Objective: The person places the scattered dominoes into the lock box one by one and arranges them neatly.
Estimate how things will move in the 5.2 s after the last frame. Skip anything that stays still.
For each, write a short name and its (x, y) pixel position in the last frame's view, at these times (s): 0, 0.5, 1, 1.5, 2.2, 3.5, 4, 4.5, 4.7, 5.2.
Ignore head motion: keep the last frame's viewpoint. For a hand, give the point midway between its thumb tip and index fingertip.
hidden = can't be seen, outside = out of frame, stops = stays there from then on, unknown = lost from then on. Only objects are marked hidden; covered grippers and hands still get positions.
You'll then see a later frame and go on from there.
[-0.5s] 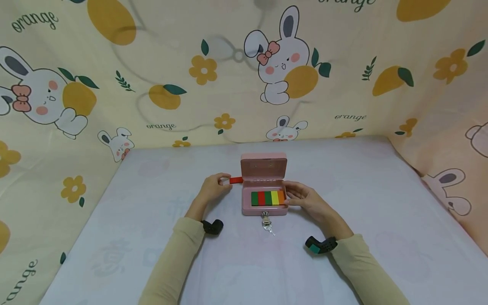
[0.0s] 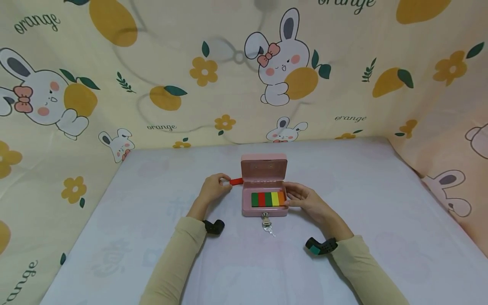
red domino: (236, 181) (235, 184) (235, 188) (236, 188) (235, 188) (234, 188) (234, 188) (233, 190) stops
left hand: (235, 183) (234, 190) (236, 193) (238, 188) (239, 189) (239, 190) (239, 190) stops

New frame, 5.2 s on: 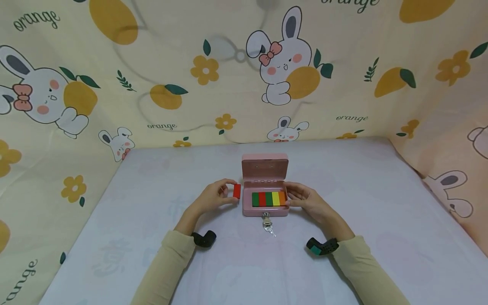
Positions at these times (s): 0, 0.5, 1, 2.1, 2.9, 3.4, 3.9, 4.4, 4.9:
red domino: (237, 191) (240, 192) (243, 193) (249, 193) (248, 196) stops
left hand: (242, 193) (246, 193) (249, 194) (255, 195) (255, 196) stops

